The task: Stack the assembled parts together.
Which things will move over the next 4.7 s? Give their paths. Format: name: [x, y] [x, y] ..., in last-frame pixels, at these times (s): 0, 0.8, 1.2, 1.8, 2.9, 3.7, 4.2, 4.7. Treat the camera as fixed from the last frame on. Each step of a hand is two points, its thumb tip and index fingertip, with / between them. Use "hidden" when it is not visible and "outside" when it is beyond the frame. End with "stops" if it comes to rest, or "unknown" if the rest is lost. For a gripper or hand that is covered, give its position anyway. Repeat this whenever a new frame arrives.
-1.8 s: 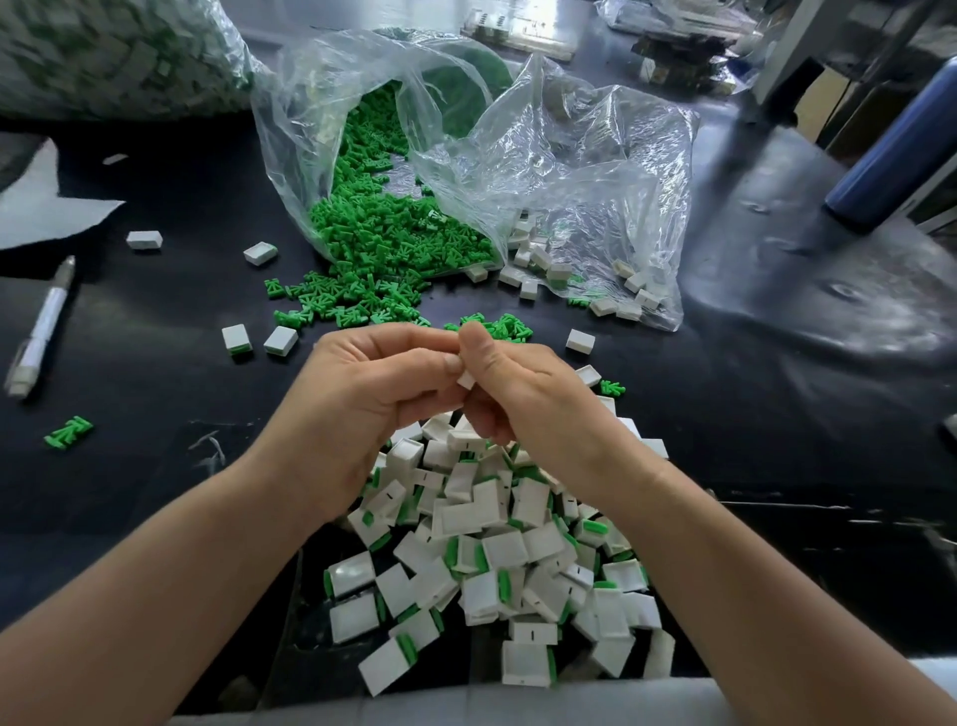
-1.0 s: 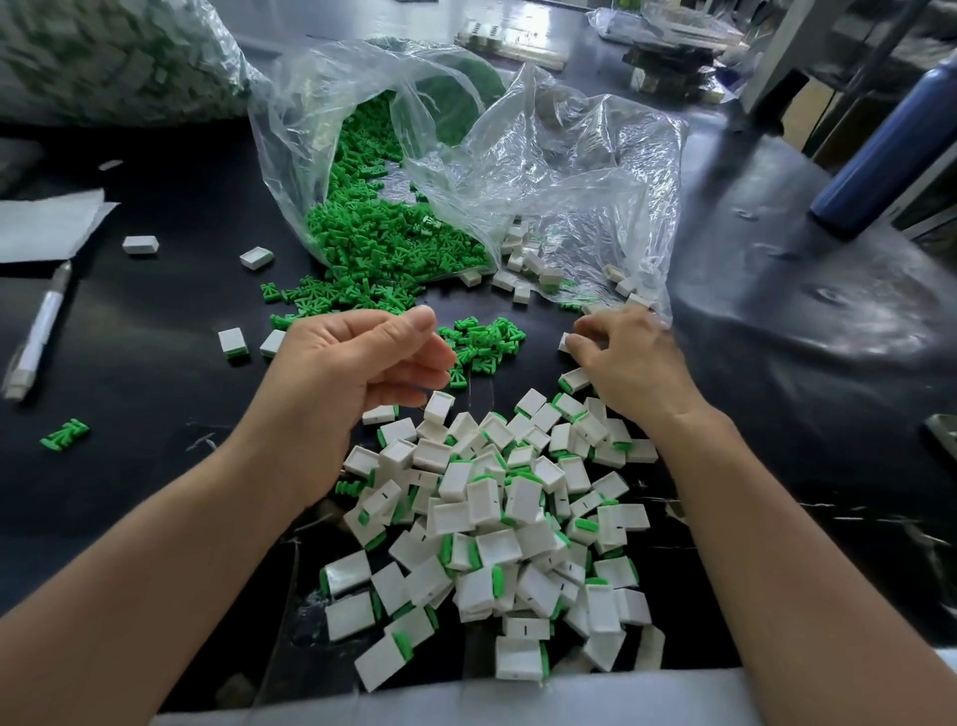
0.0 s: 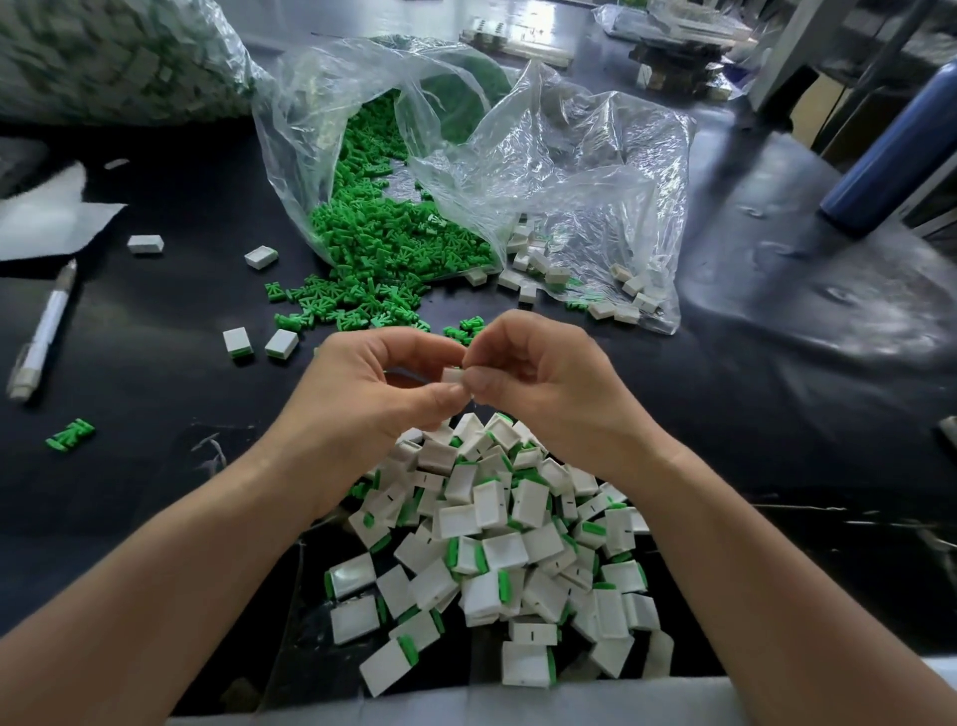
white plastic housing: [453, 377] [458, 381] [435, 365] [455, 366] [453, 364] [461, 407] [470, 358] hidden
left hand: [477, 395]/[482, 361] [463, 411]/[470, 376] [470, 393]/[475, 350] [479, 386]/[488, 367] [474, 386]/[482, 384] [475, 429]/[478, 421] [479, 393]/[499, 363] [486, 377]/[511, 356]
right hand: [453, 376]/[463, 371] [513, 352]/[506, 338] [520, 331]/[520, 331] [471, 353]/[466, 346] [473, 360]/[492, 394] [476, 401]/[495, 423] [505, 304]/[437, 398] [465, 314]/[452, 416]

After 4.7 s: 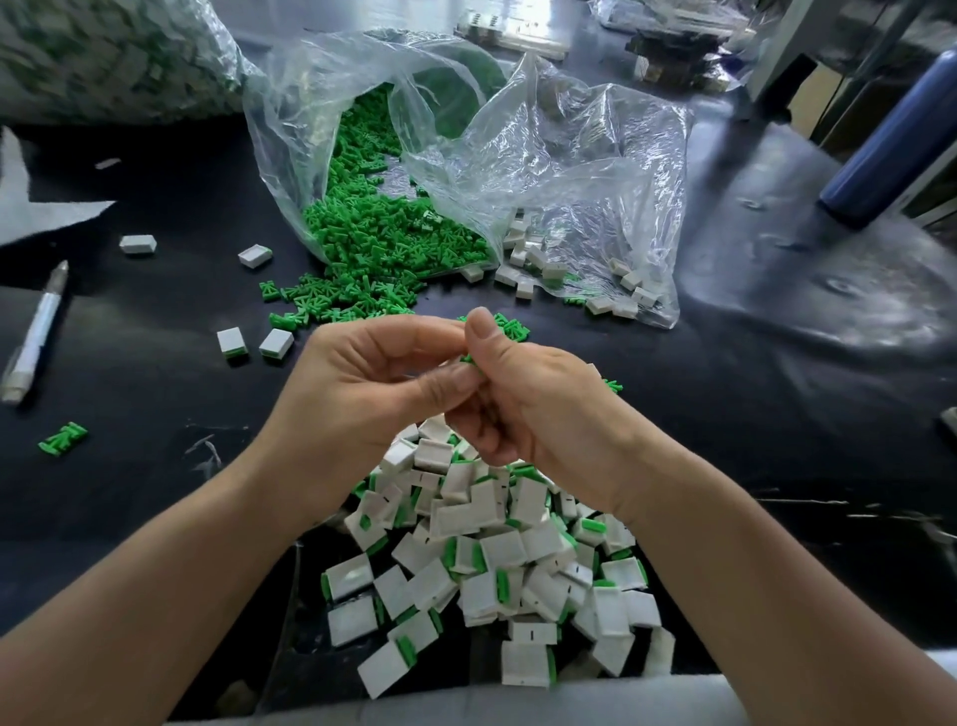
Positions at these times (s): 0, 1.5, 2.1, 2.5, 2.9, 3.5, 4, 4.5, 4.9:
white plastic housing: hidden [469, 374] hidden hidden hidden [446, 354] [394, 456] stops
green plastic clip: [467, 359] [470, 358] hidden hidden hidden [454, 331] hidden hidden hidden
left hand: [481, 374]/[507, 352] [456, 369]/[493, 355] [452, 376]/[489, 353] [448, 376]/[489, 356] [458, 386]/[485, 353] [457, 362]/[469, 338] [467, 345]/[484, 379] stops
right hand: [459, 310]/[447, 414] [457, 325]/[446, 406] [437, 337]/[429, 394] [436, 337]/[427, 377] [439, 337]/[431, 388] [476, 312]/[489, 381] [589, 301]/[588, 295] [573, 326]/[555, 305] [607, 323]/[583, 301]

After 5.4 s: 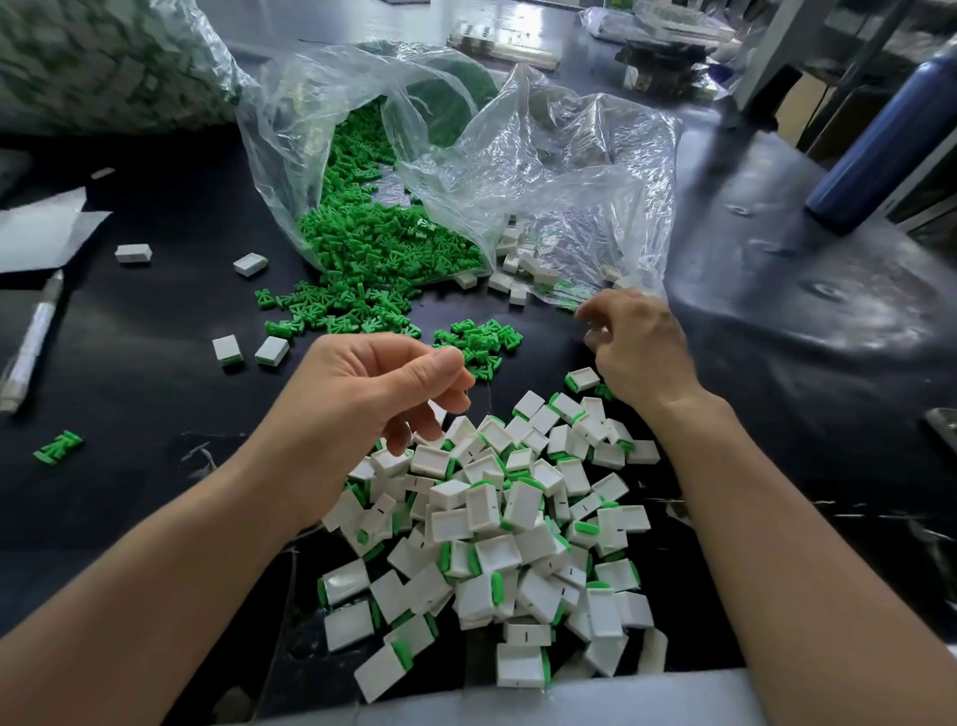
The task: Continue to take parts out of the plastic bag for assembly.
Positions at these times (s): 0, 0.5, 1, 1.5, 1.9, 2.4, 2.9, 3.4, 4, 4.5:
white plastic housing: hidden [475, 371] [461, 382] [461, 386] [465, 388] [461, 384] [456, 376] [447, 363] stops
green plastic clip: hidden hidden hidden hidden hidden [510, 354] [501, 337] [480, 350] [478, 351] [469, 362]
left hand: [462, 363]/[479, 395] [476, 397]/[478, 330] [464, 391]/[458, 379] [459, 386]/[469, 368] [463, 394]/[467, 375] [460, 388]/[466, 367] [451, 380]/[447, 351] [436, 370]/[453, 341] [458, 388]/[456, 350] [466, 395]/[472, 363]
right hand: [593, 327]/[577, 308] [460, 349]/[472, 340] [510, 325]/[506, 333] [492, 359]/[492, 354] [496, 364]/[495, 354] [506, 348]/[496, 340] [488, 345]/[489, 337] [475, 349]/[480, 344] [471, 351]/[473, 343] [469, 358]/[464, 351]

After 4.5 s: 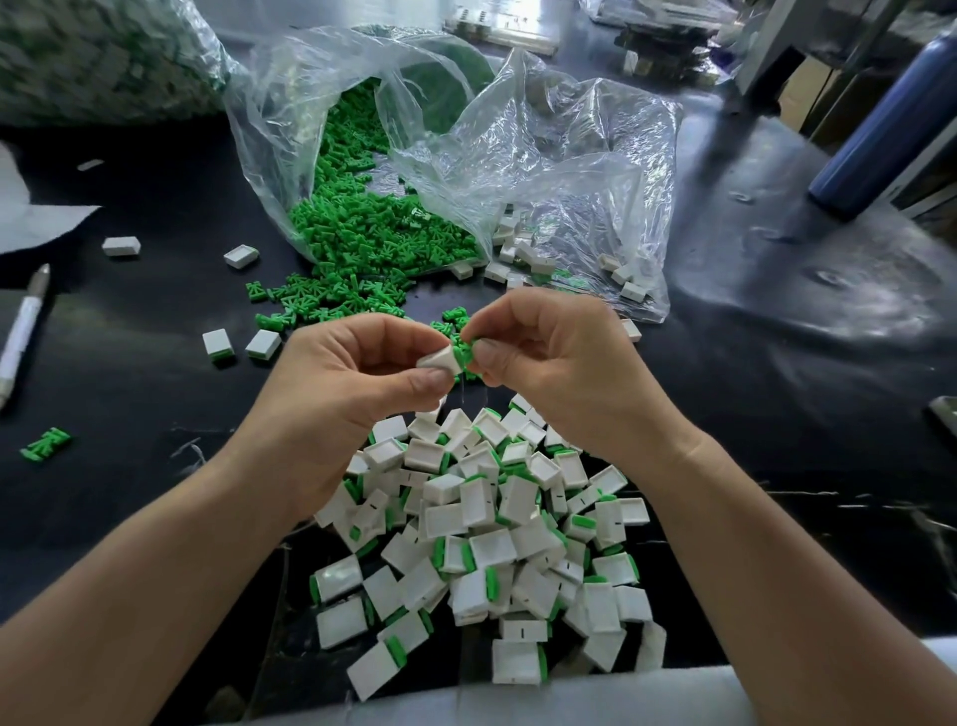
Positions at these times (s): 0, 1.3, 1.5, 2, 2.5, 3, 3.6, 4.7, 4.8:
white plastic housing: [440, 362] [457, 391] [467, 404] [432, 406] hidden hidden hidden hidden [466, 385]
green plastic clip: [462, 353] [506, 332] [509, 346] [517, 380] [518, 377] [519, 384] [515, 380] [525, 362] [561, 320]
left hand: [458, 387]/[464, 355] [468, 401]/[495, 358] [469, 411]/[514, 353] [471, 410]/[511, 337] [475, 417]/[517, 342] [472, 419]/[514, 386] [479, 417]/[517, 383] [485, 413]/[519, 350] [482, 403]/[499, 362]
right hand: [463, 350]/[456, 343] [507, 310]/[487, 306] [532, 297]/[488, 292] [454, 387]/[423, 346] [445, 384]/[421, 347] [456, 380]/[421, 347] [455, 363]/[427, 329] [439, 365]/[441, 323] [459, 308]/[501, 333]

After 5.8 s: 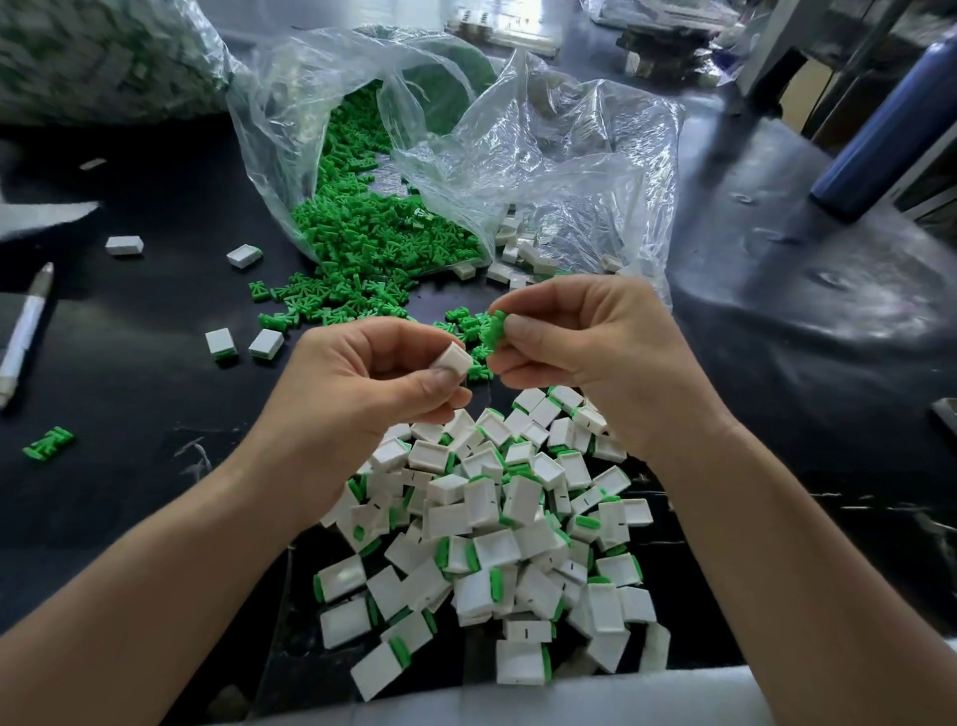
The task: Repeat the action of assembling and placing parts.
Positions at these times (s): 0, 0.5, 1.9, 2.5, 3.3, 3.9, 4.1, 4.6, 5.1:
white plastic housing: [452, 361] [456, 368] [442, 360] [443, 369] [456, 356] [462, 360] [459, 349] [466, 357] [472, 365]
green plastic clip: [495, 329] [471, 362] [461, 357] [461, 366] [476, 352] [476, 360] [477, 359] [480, 354] [482, 350]
left hand: [463, 383]/[472, 358] [466, 389]/[476, 360] [458, 372]/[466, 364] [464, 387]/[468, 381] [464, 378]/[478, 357] [477, 377]/[489, 363] [490, 373]/[503, 325] [486, 362]/[523, 334] [467, 374]/[497, 361]
right hand: [495, 328]/[489, 312] [462, 345]/[473, 345] [465, 349]/[477, 378] [461, 364]/[484, 389] [506, 297]/[473, 383] [473, 307]/[424, 413] [458, 298]/[465, 401] [446, 309]/[437, 407] [470, 286]/[445, 387]

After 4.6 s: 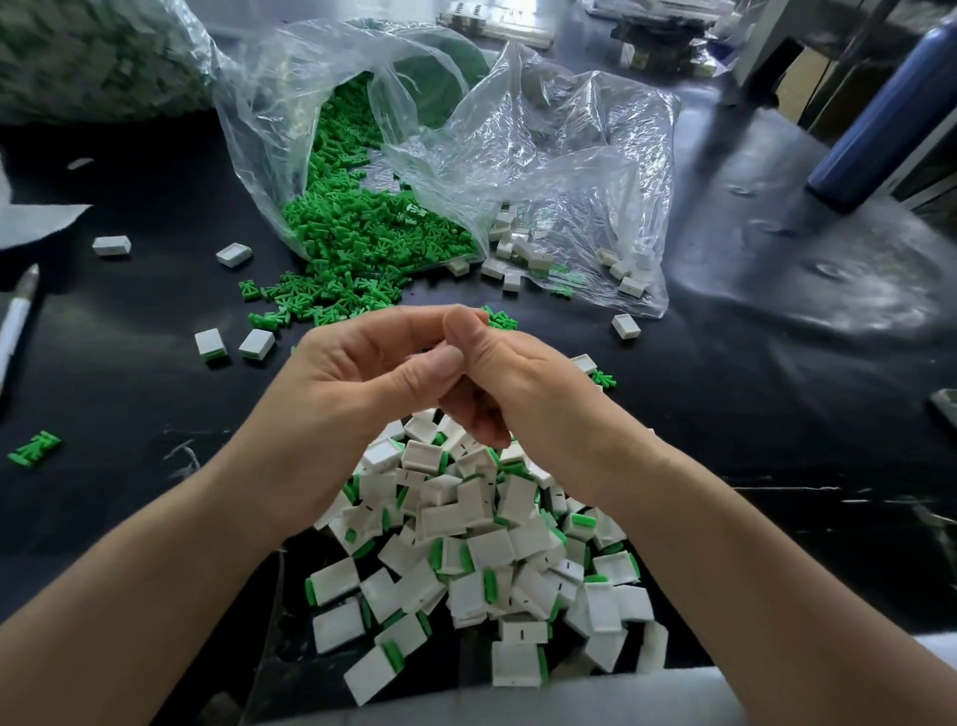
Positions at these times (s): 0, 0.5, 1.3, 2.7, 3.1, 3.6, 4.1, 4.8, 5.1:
white plastic housing: [457, 355] [464, 363] [449, 381] [418, 433] stops
green plastic clip: [471, 352] [474, 348] hidden [413, 432] stops
white plastic housing: [627, 326] [627, 326] [627, 326] [623, 323] [476, 340] [437, 372] [434, 363] stops
left hand: [476, 361]/[514, 331] [458, 372]/[489, 359] [465, 392]/[484, 373] [449, 370]/[453, 359] [457, 363]/[463, 326] [459, 392]/[453, 366] [453, 380]/[454, 349] [453, 385]/[458, 357] [455, 375]/[456, 356]
right hand: [437, 307]/[430, 407] [461, 282]/[436, 386] [422, 311]/[425, 434] [613, 319]/[615, 304] [469, 362]/[485, 326] [515, 325]/[505, 306] [513, 339]/[506, 316] [468, 344]/[457, 317] [459, 355]/[452, 331]

